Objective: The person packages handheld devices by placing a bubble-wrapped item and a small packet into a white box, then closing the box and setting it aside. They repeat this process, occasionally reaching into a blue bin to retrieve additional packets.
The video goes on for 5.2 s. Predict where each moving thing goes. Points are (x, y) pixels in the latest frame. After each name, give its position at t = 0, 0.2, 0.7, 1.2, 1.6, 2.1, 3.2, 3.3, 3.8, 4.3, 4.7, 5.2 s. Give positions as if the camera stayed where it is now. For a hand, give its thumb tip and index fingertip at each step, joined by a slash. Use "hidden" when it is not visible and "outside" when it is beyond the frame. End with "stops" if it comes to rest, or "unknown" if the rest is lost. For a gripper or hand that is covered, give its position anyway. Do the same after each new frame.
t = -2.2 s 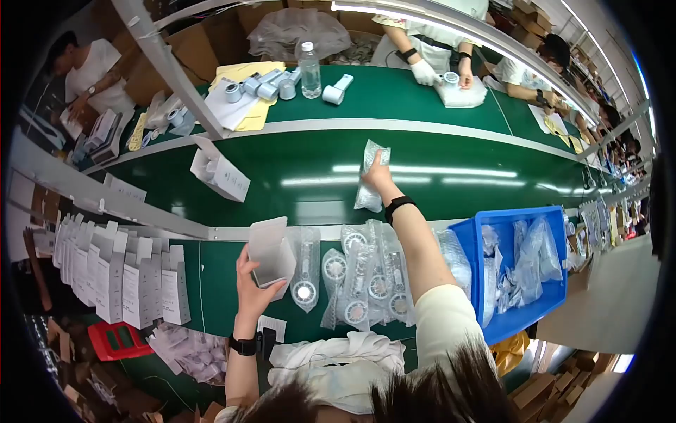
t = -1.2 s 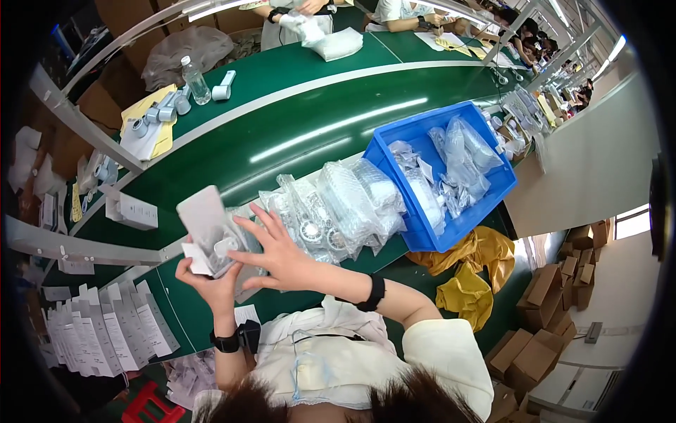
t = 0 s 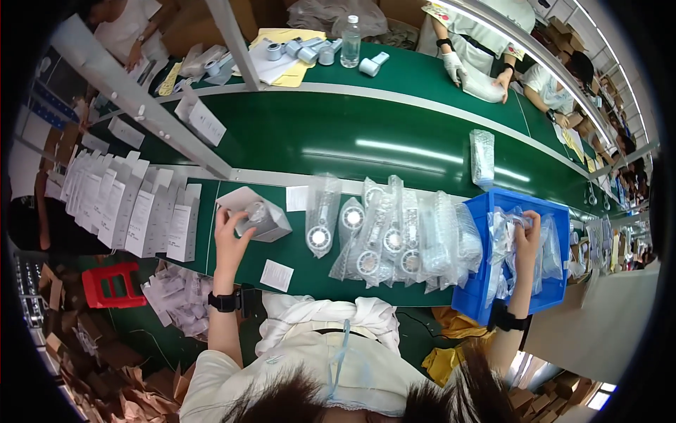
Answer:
white product box: (256, 215) (245, 219) (220, 217) (222, 212) (207, 212) (271, 103) (192, 112) stops
white product box: (184, 224) (184, 224) (184, 224) (201, 228) (235, 238) (236, 178) stops
white product box: (148, 217) (148, 217) (148, 217) (148, 217) (148, 217) (162, 218) (208, 250) (204, 254) (274, 237) (290, 204) (266, 202) (267, 218)
bubble-wrapped handheld fan: (482, 159) (482, 159) (482, 159) (482, 159) (482, 159) (482, 159) (482, 159) (482, 159) (414, 154) (363, 218) (291, 195) (277, 202)
small clear accessory packet: (517, 220) (323, 221) (207, 223) (212, 215) (200, 212) (271, 102) (187, 100) (187, 100) (187, 100) (187, 100) hidden hidden
left hand: (253, 231)/(240, 215) (247, 223)/(242, 215) (234, 216)/(231, 207) (212, 249)/(203, 225) (242, 252)/(222, 223) (168, 242)/(157, 211) (221, 271)/(194, 232) (213, 283)/(182, 244) (264, 274)/(251, 223) (295, 237)/(273, 209) (291, 239)/(257, 218) (286, 244)/(255, 225)
right hand: (512, 226)/(516, 213) (375, 217)/(376, 200) (261, 241)/(264, 229) (268, 236)/(267, 223) (271, 236)/(272, 197) (286, 120)/(301, 95) (273, 198)/(274, 153) (351, 141)/(357, 113) (377, 123)/(392, 104) (356, 194)/(381, 193) (273, 199)/(297, 181) (271, 225)/(280, 197)

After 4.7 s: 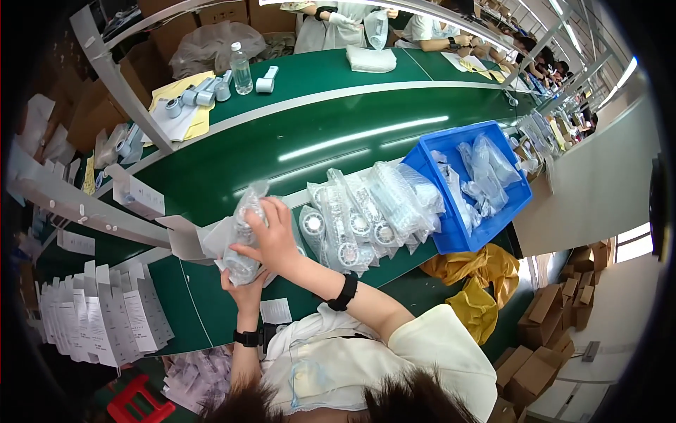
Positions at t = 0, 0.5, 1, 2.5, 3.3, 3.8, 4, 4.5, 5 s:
white product box: (230, 249) (241, 263) (242, 262) (241, 261) (252, 258) (251, 260) (249, 261) (241, 267) (241, 259)
bubble-wrapped handheld fan: (246, 235) (261, 241) (255, 255) (259, 277) (274, 254) (260, 263) (258, 266) hidden hidden
small clear accessory packet: hidden hidden hidden hidden hidden (490, 202) (440, 165) (227, 279) (232, 267)
left hand: (270, 271)/(231, 267) (268, 278)/(233, 274) (268, 277)/(232, 272) (226, 252)/(224, 248) (228, 280)/(211, 271) (259, 280)/(236, 266) (252, 277)/(240, 265) (246, 266)/(242, 263) (208, 264)/(179, 253)
right hand: (240, 239)/(255, 211) (250, 263)/(246, 233) (255, 264)/(242, 236) (271, 296)/(257, 283) (472, 214)/(470, 209) (488, 196)/(487, 191) (459, 163)/(457, 152) (280, 262)/(265, 261) (273, 265)/(253, 241)

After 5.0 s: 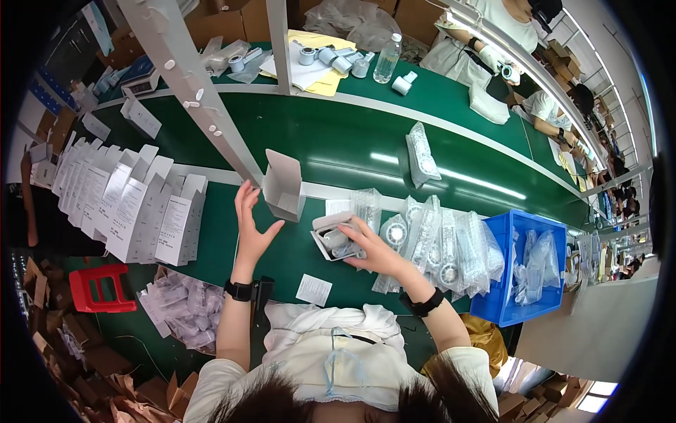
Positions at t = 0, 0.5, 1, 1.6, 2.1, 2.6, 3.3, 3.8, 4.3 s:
white product box: (283, 187) (296, 204) (304, 203) (342, 214) (324, 221) (321, 239) (342, 240) (335, 239) (334, 238)
white product box: (338, 236) (345, 115) (180, 109) stops
bubble-wrapped handheld fan: (421, 155) (421, 155) (392, 160) (401, 195) (338, 229) (310, 244) (335, 239) hidden hidden
small clear accessory packet: (337, 241) (343, 98) (315, 104) (315, 104) hidden hidden hidden hidden hidden
small clear accessory packet: hidden hidden hidden hidden hidden hidden (536, 262) (349, 256) (334, 247)
left hand: (286, 219)/(265, 194) (302, 234)/(282, 193) (308, 238)/(294, 201) (346, 246)/(323, 219) (330, 255)/(302, 234) (314, 260)/(287, 231) (327, 250)/(322, 242) (323, 239)/(319, 232) (325, 242)/(319, 236)
right hand: (350, 253)/(347, 223) (349, 128)/(355, 100) (385, 144)/(395, 126) (434, 184)/(441, 168) (337, 254)/(346, 226) (515, 277)/(518, 274) (530, 269)/(535, 265) (345, 260)/(332, 251) (336, 270)/(332, 251)

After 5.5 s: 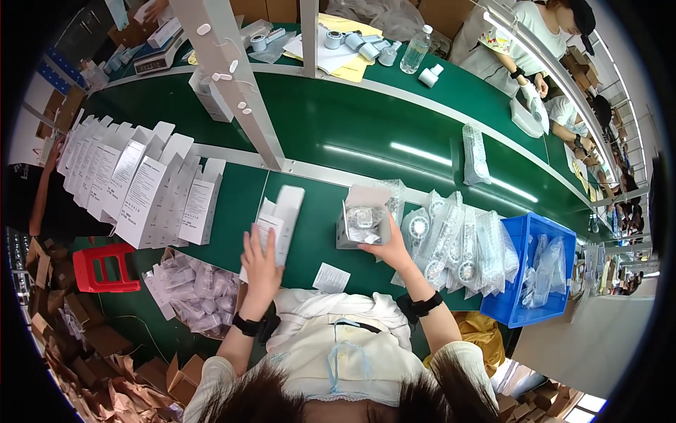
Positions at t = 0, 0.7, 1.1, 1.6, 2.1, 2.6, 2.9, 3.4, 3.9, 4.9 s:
white product box: (363, 220) (344, 92) stops
white product box: (272, 233) (289, 235) (343, 191) (350, 189) (315, 199) (307, 220) (306, 224) (322, 220) (321, 221) (339, 190)
white product box: hidden hidden hidden hidden hidden hidden hidden (149, 196) (149, 196) (165, 196)
bubble-wrapped handheld fan: (475, 154) (475, 154) (447, 150) (413, 161) (395, 199) (320, 227) (314, 228) (341, 228) hidden hidden
small clear accessory packet: (363, 220) (351, 79) (351, 79) (351, 79) hidden hidden hidden hidden hidden hidden
small clear accessory packet: hidden hidden hidden hidden hidden hidden hidden (541, 241) (329, 246) (344, 188)
left hand: (275, 266)/(265, 227) (297, 240)/(286, 211) (341, 223)/(328, 193) (363, 216)/(333, 192) (335, 224)/(306, 211) (302, 235)/(276, 219) (298, 240)/(275, 214) (311, 235)/(304, 224) (311, 224)/(303, 220) (177, 236)/(157, 193)
right hand: (361, 246)/(380, 204) (405, 133)/(420, 108) (443, 145)/(453, 127) (405, 171)/(427, 153) (340, 213)/(345, 184) (532, 254)/(531, 245) (527, 271)/(525, 271) (544, 244)/(546, 244) (343, 247)/(335, 244) (339, 211)/(365, 161)

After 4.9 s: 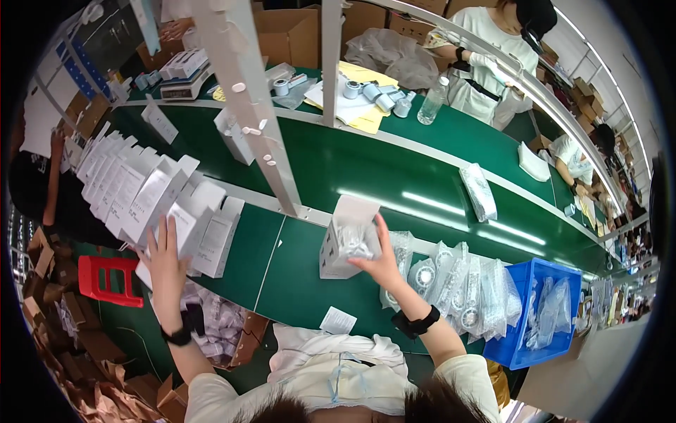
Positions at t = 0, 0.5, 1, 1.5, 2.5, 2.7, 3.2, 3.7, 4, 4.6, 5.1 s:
white product box: (349, 239) (372, 155) stops
white product box: (180, 227) (320, 276) (327, 257) (375, 242) (321, 267) (323, 273) (345, 271) (348, 272) (347, 266) (376, 180) (367, 152)
white product box: (219, 239) (219, 239) (219, 239) (219, 239) (219, 239) (219, 239) (219, 239) (219, 239) (219, 239) (273, 271) (279, 273)
bubble-wrapped handheld fan: (478, 192) (478, 192) (452, 188) (412, 243) (331, 275) (330, 279) (359, 281) hidden hidden hidden hidden
small clear accessory packet: (354, 239) (376, 145) (376, 145) (376, 145) hidden hidden hidden hidden hidden hidden hidden
small clear accessory packet: hidden hidden hidden hidden hidden (526, 298) (510, 279) (344, 301) (349, 274) (377, 174) (370, 148)
left hand: (188, 267)/(172, 224) (318, 302)/(310, 258) (331, 279)/(327, 242) (378, 273)/(358, 249) (321, 286)/(288, 255) (323, 294)/(288, 262) (339, 278)/(333, 270) (339, 265)/(332, 259) (293, 249)/(283, 230) (275, 299)/(265, 265) (291, 281)/(276, 244)
right hand: (347, 258)/(374, 210) (397, 184)/(415, 149) (447, 186)/(451, 163) (430, 233)/(439, 228) (522, 318)/(524, 312) (522, 312)/(523, 310) (506, 281)/(512, 276) (354, 299)/(350, 294) (355, 297)/(353, 274) (377, 190)/(392, 161) (394, 244)/(411, 214)

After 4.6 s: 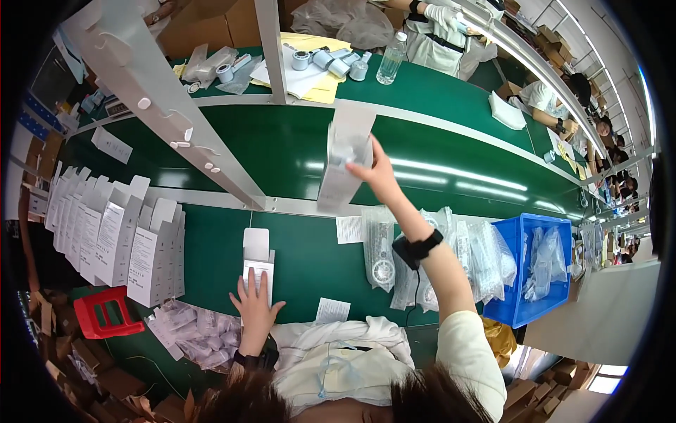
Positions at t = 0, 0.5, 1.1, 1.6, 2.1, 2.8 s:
white product box: (345, 159) (331, 130) stops
white product box: (257, 270) (262, 272) (345, 234) (333, 238) (308, 253) (329, 258)
bubble-wrapped handheld fan: (379, 250) (379, 250) (431, 235) (340, 255) (280, 254) (322, 259)
small clear accessory packet: (343, 157) (330, 128) (330, 128) hidden hidden hidden
left hand: (265, 298)/(247, 266) (275, 279)/(253, 243) (348, 261)/(328, 240) (338, 263)/(305, 244) (307, 271)/(270, 251) (323, 272)/(315, 260)
right hand: (348, 168)/(361, 133) (377, 219)/(389, 184) (445, 224)/(460, 205) (350, 272)/(357, 252) (526, 276)/(524, 272) (544, 234)/(543, 235)

